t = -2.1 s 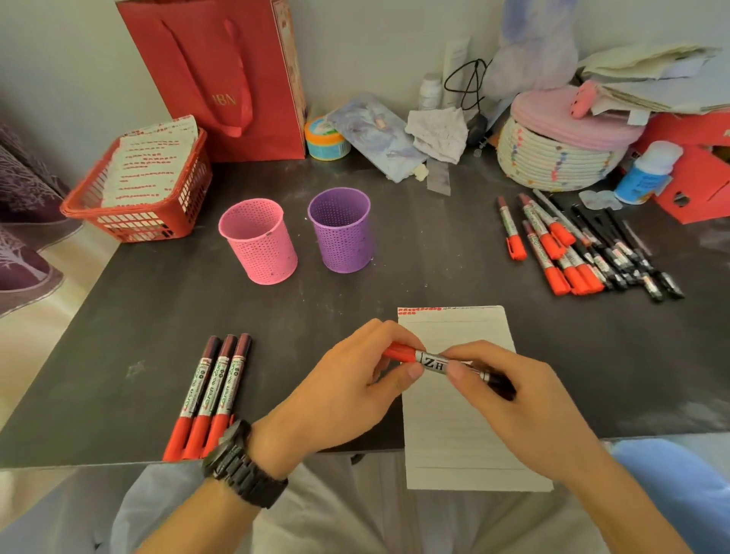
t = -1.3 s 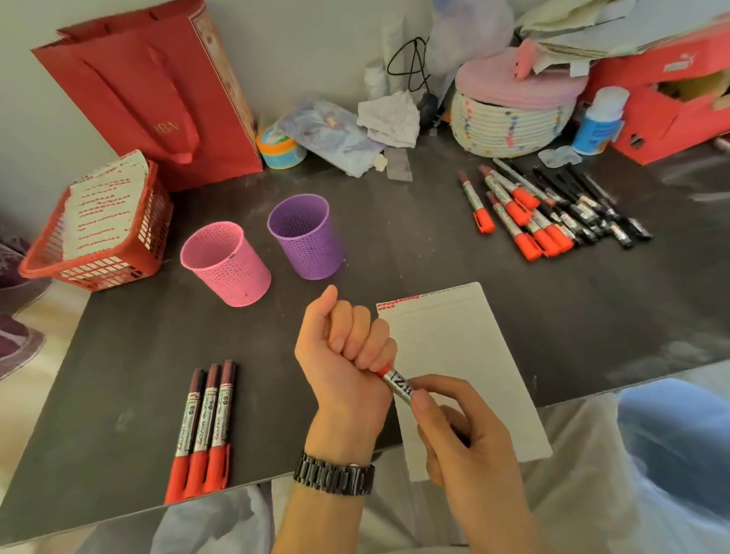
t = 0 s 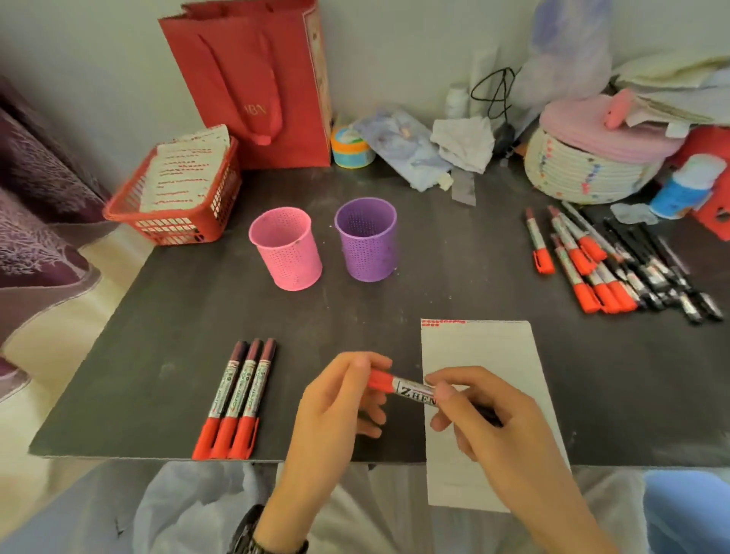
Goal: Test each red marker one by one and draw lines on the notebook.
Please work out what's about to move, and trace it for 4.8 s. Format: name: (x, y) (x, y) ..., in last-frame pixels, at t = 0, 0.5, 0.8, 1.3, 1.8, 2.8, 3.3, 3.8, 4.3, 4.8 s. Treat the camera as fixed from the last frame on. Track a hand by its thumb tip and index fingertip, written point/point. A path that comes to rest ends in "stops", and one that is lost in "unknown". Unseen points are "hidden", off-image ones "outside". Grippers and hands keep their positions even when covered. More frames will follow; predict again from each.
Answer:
red marker with black end: (420, 393) (291, 380) (284, 395) (283, 397) (274, 399) (271, 400) (277, 388) stops
red marker with maroon end: (537, 241) (537, 241) (537, 241) (537, 241) (537, 241) (537, 241) (537, 241) (539, 240) (493, 242) (481, 314)
red marker cap: (544, 262) (544, 262) (544, 262) (544, 262) (544, 262) (544, 262) (544, 262) (545, 267) (501, 297) (445, 337)
left hand: (363, 361)/(391, 368) (269, 420)/(278, 395) (166, 347)/(177, 336) (189, 341)/(179, 319) (189, 341)/(179, 318) (189, 341)/(178, 319) (259, 333)/(268, 313) (549, 276)/(560, 253) (508, 259)/(498, 253) (438, 312)/(478, 328)
right hand: (435, 386)/(427, 381) (315, 353)/(321, 314) (289, 369)/(286, 323) (283, 369)/(287, 323) (273, 371)/(285, 326) (273, 366)/(288, 324) (498, 346)/(489, 330) (557, 351)/(552, 329) (559, 349)/(552, 332) (548, 306)/(515, 299)

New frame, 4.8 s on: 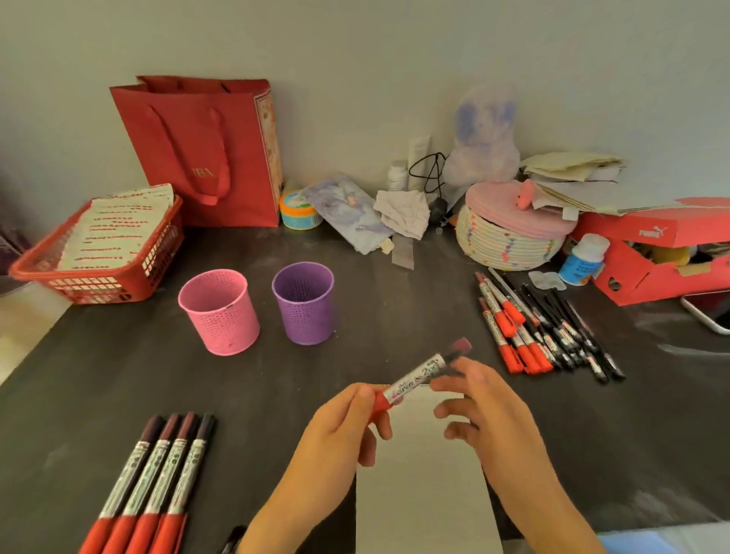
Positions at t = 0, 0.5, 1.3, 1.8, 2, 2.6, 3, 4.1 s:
red marker with maroon end: (413, 379) (432, 417) (526, 386) (440, 350) (433, 359) (428, 365) stops
red marker cap: (378, 404) hidden hidden (348, 391) stops
left hand: (367, 380)/(404, 397) (385, 399)/(387, 451) (316, 381)/(322, 435) (369, 403)/(354, 395) (368, 402)/(358, 390) (369, 400)/(359, 382) (368, 402)/(359, 383) (368, 402)/(357, 390)
right hand: (466, 374)/(440, 365) (423, 374)/(411, 408) (547, 342)/(541, 372) (403, 329)/(405, 353) (397, 344)/(406, 368) (396, 355)/(402, 368) (399, 358)/(404, 371) (400, 358)/(402, 377)

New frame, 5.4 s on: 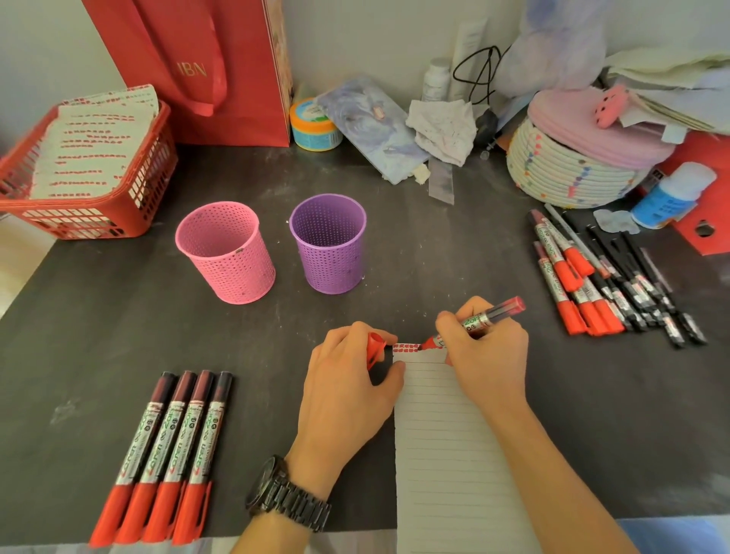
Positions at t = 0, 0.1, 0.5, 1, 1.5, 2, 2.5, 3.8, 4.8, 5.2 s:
red marker with maroon end: (473, 323) (473, 324) (499, 313) (498, 331) (487, 340) (461, 356) (459, 425) (452, 532) (270, 453) (247, 449)
red marker cap: (374, 348) (374, 348) (373, 349) (373, 347) (385, 343) (405, 365) (400, 409) (435, 497) (232, 514) (241, 505)
left hand: (406, 362)/(396, 339) (407, 362)/(396, 338) (402, 351)/(395, 345) (399, 355)/(379, 297) (399, 354)/(400, 332) (421, 368)/(428, 339) (433, 427)/(435, 409) (389, 345)/(372, 437) (238, 531)/(244, 460) (109, 368)/(90, 331)
right hand: (445, 313)/(450, 337) (444, 313)/(450, 336) (472, 280)/(466, 307) (504, 314)/(486, 332) (496, 316)/(485, 356) (468, 324)/(460, 362) (464, 435)/(442, 412) (470, 540)/(436, 536) (285, 391)/(303, 356) (236, 406)/(252, 360)

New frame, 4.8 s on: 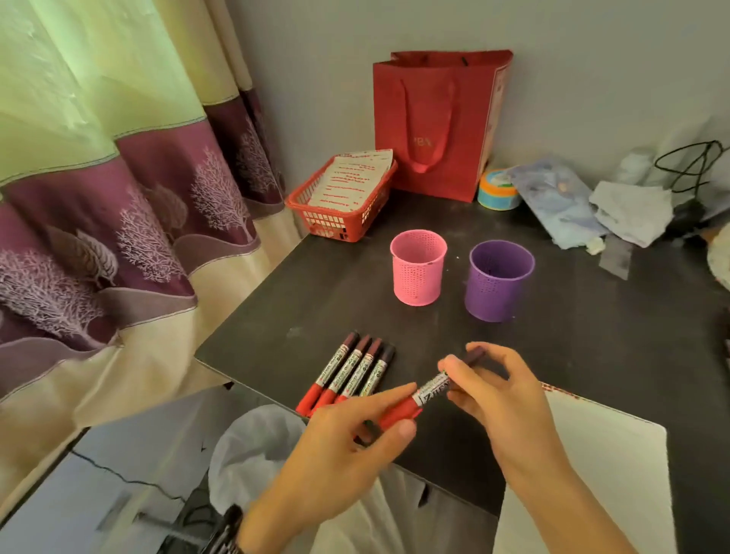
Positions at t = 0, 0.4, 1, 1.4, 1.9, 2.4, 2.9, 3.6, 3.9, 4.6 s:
red marker with maroon end: (431, 390) (394, 401) (394, 399) (394, 400) (386, 397) stops
red marker with maroon end: outside outside outside outside outside outside outside outside (675, 369) (586, 475)
red marker cap: (398, 415) (380, 436) (379, 432) (380, 433) (372, 430) stops
red marker cap: outside outside outside outside outside outside outside outside (650, 405) hidden
left hand: (407, 419)/(417, 383) (326, 314)/(319, 290) (324, 316)/(316, 292) (323, 316)/(316, 293) (322, 316)/(317, 293) (324, 321)/(323, 305) (681, 399)/(694, 374) outside/(727, 368) (648, 408)/(645, 418) (560, 431)/(517, 474)
right hand: (444, 361)/(460, 346) (395, 369)/(411, 344) (401, 366)/(407, 350) (401, 366)/(416, 344) (395, 362)/(408, 344) (423, 368)/(432, 348) outside outside outside (661, 409)/(662, 474)

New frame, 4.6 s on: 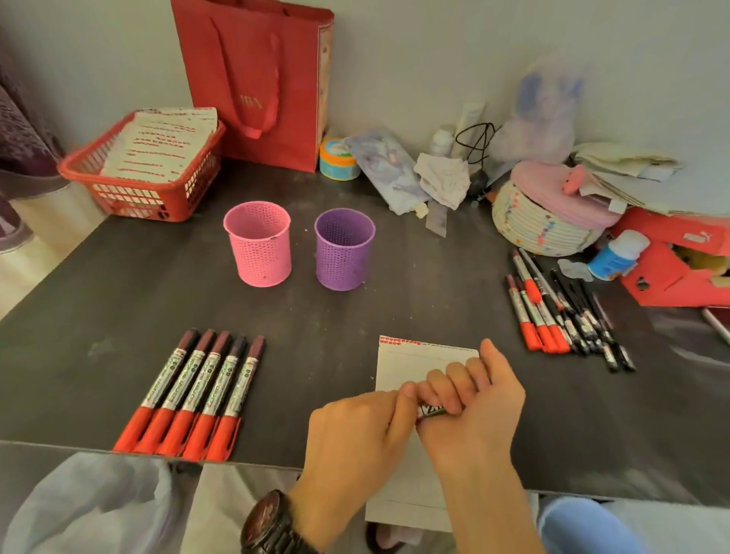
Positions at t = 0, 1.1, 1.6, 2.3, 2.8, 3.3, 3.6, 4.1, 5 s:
red marker with maroon end: (431, 410) (522, 330) (460, 306) (451, 324) (450, 327) (447, 328) (448, 328) (448, 328) (468, 333)
red marker cap: hidden (373, 397) (366, 343) (366, 342) (366, 342) (365, 341) (364, 342) (364, 342) (352, 340)
left hand: (408, 379)/(379, 430) (345, 358)/(339, 422) (396, 363)/(377, 334) (394, 364)/(376, 337) (392, 365)/(374, 338) (395, 366)/(376, 338) (393, 366)/(375, 339) (394, 367)/(375, 338) (381, 345)/(365, 343)
right hand: (475, 339)/(480, 390) (537, 290)/(552, 326) (503, 279)/(440, 291) (420, 303)/(430, 324) (425, 319)/(432, 335) (422, 319)/(428, 336) (423, 321)/(430, 337) (425, 320)/(431, 337) (473, 325)/(452, 322)

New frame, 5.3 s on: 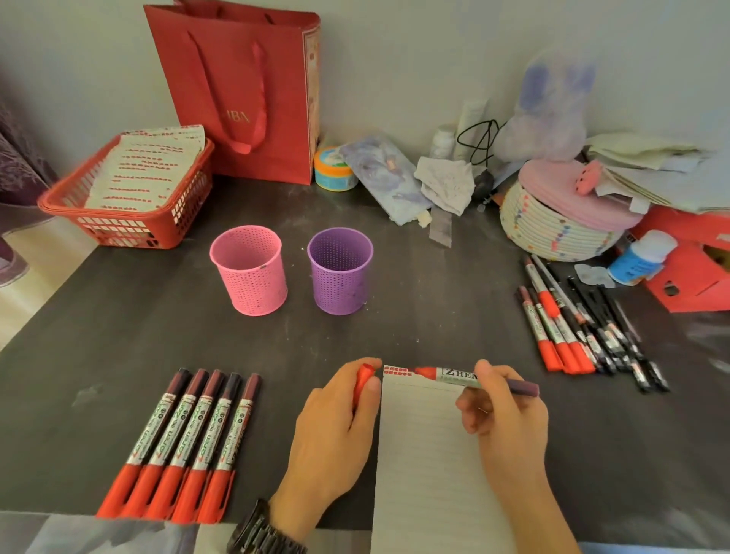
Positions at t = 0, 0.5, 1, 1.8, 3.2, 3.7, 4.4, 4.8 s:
red marker with maroon end: (474, 379) (468, 389) (428, 393) (360, 489) (268, 436) (262, 441) (255, 442) (250, 443)
red marker cap: (363, 383) (379, 385) (374, 386) (344, 457) (258, 487) (256, 490) (244, 493) (240, 494)
left hand: (374, 385)/(382, 365) (396, 400)/(396, 375) (388, 397)/(392, 372) (302, 334)/(296, 408) (128, 375)/(112, 344) stops
right hand: (477, 361)/(473, 389) (475, 377)/(463, 390) (431, 390)/(425, 385) (386, 507)/(369, 521) (259, 404)/(274, 362) (256, 407)/(268, 367) (251, 407)/(270, 374) (253, 404)/(275, 372)

